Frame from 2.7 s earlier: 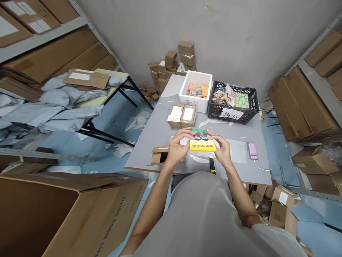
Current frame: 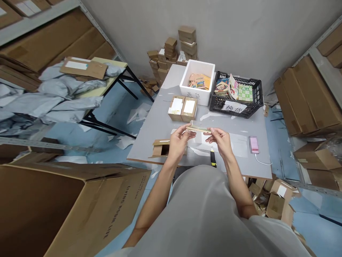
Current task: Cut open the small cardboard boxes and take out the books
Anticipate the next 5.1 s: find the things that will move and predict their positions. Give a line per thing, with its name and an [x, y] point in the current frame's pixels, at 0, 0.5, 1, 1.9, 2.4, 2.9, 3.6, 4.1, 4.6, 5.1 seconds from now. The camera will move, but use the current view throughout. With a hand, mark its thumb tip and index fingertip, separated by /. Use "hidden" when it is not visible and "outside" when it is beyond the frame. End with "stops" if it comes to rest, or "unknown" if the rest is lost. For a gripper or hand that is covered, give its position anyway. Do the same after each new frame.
yellow and green children's book: [199, 130] [198, 130] [203, 128] [205, 129] [203, 131] [219, 129] [202, 119] [196, 75] stops
white foam wrapping sheet: [220, 143] [220, 143] [220, 143] [220, 143] [220, 143] [220, 143] [220, 143] [220, 143] [217, 137] [215, 135]
left hand: [191, 129]/[191, 125] [189, 127]/[191, 127] [198, 132]/[197, 127] [205, 130]/[205, 132] [201, 129]/[199, 129] [217, 137]/[216, 132] [197, 117]/[196, 116] [186, 124]/[184, 121] [200, 141]/[197, 139] [198, 139]/[200, 138]
right hand: [210, 128]/[206, 130] [212, 128]/[207, 128] [201, 139]/[200, 133] [207, 132]/[209, 137] [210, 135]/[210, 134] [208, 131]/[206, 133] [206, 119]/[208, 117] [206, 128]/[207, 127] [228, 149]/[227, 150] [222, 144]/[222, 144]

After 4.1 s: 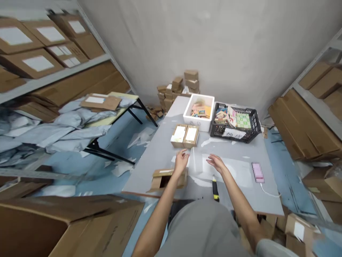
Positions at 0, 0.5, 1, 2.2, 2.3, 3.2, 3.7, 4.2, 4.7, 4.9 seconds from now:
white foam wrapping sheet: [220, 168] [220, 165] [219, 164] [155, 168] [152, 169] [148, 169] [160, 171] [177, 171] [155, 185] [164, 168]
opened small cardboard box: [167, 179] [167, 179] [167, 179] [167, 179] [167, 179] [167, 179] [167, 179] [173, 181] [177, 173] [171, 179]
left hand: [189, 151]/[188, 148] [203, 168]/[200, 166] [201, 167]/[203, 165] [166, 169]/[172, 168] [161, 169]/[168, 169] [160, 173]/[162, 172] [166, 182]/[172, 176] [165, 187]/[171, 182] [165, 186]/[170, 177] [163, 186]/[164, 181]
right hand: [208, 155]/[210, 154] [232, 177]/[232, 178] [226, 171]/[225, 171] [172, 182]/[176, 178] [187, 172]/[189, 173] [163, 175]/[166, 170] [168, 177]/[174, 174] [187, 175]/[189, 173] [162, 186]/[158, 189] [184, 176]/[179, 172]

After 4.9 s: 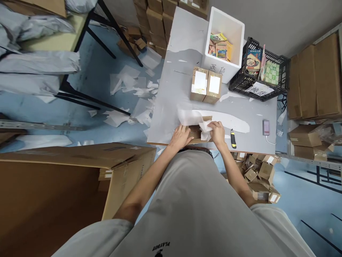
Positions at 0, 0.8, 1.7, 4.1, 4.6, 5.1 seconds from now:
white foam wrapping sheet: [197, 122] [185, 125] [195, 131] [246, 172] [270, 200] [290, 243]
opened small cardboard box: [196, 131] [194, 132] [197, 132] [244, 171] [268, 199] [289, 246]
left hand: [192, 137]/[191, 133] [178, 134]/[179, 129] [187, 117]/[182, 110] [242, 165]/[239, 160] [268, 194]/[266, 188] [281, 238]/[280, 233]
right hand: [213, 130]/[206, 126] [191, 133]/[187, 129] [210, 136]/[208, 132] [255, 185]/[248, 182] [279, 214]/[270, 208] outside

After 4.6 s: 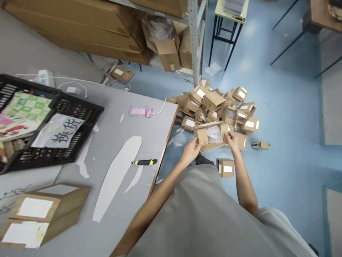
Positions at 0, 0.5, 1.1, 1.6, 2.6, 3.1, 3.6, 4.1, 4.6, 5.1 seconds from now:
white foam wrapping sheet: [214, 133] [254, 126] hidden hidden hidden hidden hidden hidden hidden hidden
opened small cardboard box: [213, 135] [254, 129] [227, 115] hidden hidden hidden hidden hidden hidden hidden
small taped cardboard box with white label: [27, 234] [27, 234] [27, 234] [27, 234] [27, 234] [27, 234] [21, 240] [27, 247] [101, 243] [111, 231]
left hand: [202, 142]/[200, 137] [245, 138]/[244, 132] [192, 146]/[191, 146] [131, 243]/[138, 232] outside outside [52, 224]/[33, 235] [45, 246]/outside [114, 256]/[98, 255] [120, 248]/[110, 244]
right hand: [225, 132]/[224, 133] [274, 129]/[278, 129] [201, 137]/[202, 138] [145, 182]/[150, 173] outside [69, 254]/[80, 242] [72, 238]/[83, 226] outside/[81, 242] [116, 223]/[120, 213] [120, 219]/[121, 212]

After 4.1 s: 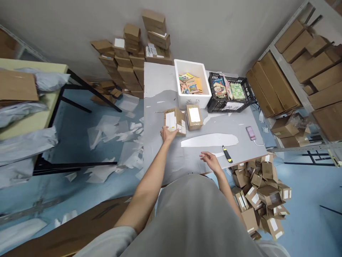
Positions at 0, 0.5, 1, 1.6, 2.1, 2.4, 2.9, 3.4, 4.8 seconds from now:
small taped cardboard box with white label: [175, 122] [187, 161] [187, 161] [201, 162] [200, 158] [200, 155] [200, 155] [199, 155] [196, 159]
left hand: [178, 131]/[169, 128] [177, 175]/[180, 165] [178, 175]/[174, 164] [191, 163]/[190, 164] [196, 171]/[192, 167] [195, 170]/[192, 166] [190, 165]/[189, 161] [191, 170]/[190, 165] unknown
right hand: [202, 156]/[200, 154] [204, 165]/[204, 162] [201, 164]/[200, 161] [212, 155]/[211, 154] [213, 162]/[213, 161] [215, 160]/[213, 158] [215, 153]/[212, 151] [214, 159]/[211, 155] [212, 156]/[208, 154]

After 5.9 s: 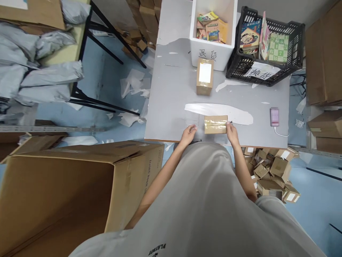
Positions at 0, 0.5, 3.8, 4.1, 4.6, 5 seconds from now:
small taped cardboard box with white label: [216, 124] [201, 125] [205, 127] [198, 128] [183, 129] [192, 127]
left hand: [196, 128]/[196, 125] [191, 128]/[190, 126] [194, 129]/[194, 129] [187, 129]/[184, 130] [170, 132]/[170, 129] [180, 131]/[177, 128]
right hand: [226, 121]/[221, 123] [208, 125]/[207, 122] [219, 124]/[218, 125] [209, 127]/[210, 125] [173, 151]/[173, 135] [201, 132]/[201, 123]

